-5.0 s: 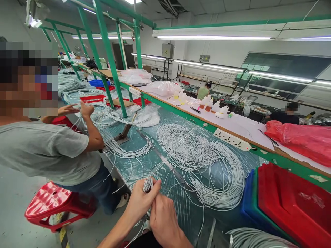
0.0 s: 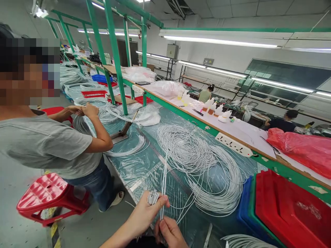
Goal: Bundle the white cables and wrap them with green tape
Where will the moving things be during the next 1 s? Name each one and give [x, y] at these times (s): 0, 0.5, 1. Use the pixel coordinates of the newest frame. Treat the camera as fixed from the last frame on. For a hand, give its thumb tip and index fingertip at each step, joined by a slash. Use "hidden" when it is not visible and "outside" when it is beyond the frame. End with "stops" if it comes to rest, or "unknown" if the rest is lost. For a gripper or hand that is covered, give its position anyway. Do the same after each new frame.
bundle of white cables: [154, 198] [156, 202] [157, 206]
pair of white cables: [163, 189] [174, 184] [180, 167]
right hand: [162, 220]/[156, 229] [174, 176]/[164, 184] [181, 169]/[177, 184]

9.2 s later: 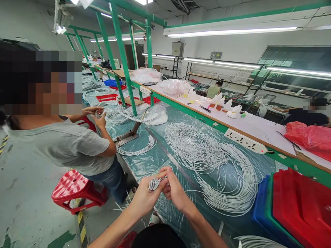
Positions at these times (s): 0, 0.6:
bundle of white cables: [154, 185] [148, 173]
left hand: [170, 182]/[173, 174] [164, 170]/[163, 171]

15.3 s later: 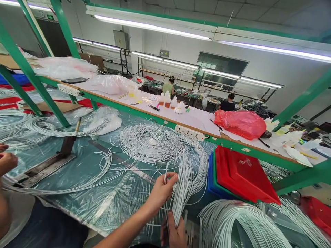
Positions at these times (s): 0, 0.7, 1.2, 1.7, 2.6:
left hand: [179, 175]/[177, 180] [172, 170]/[174, 181] [168, 176]/[174, 184] [171, 185]/[176, 193] [168, 180]/[169, 196]

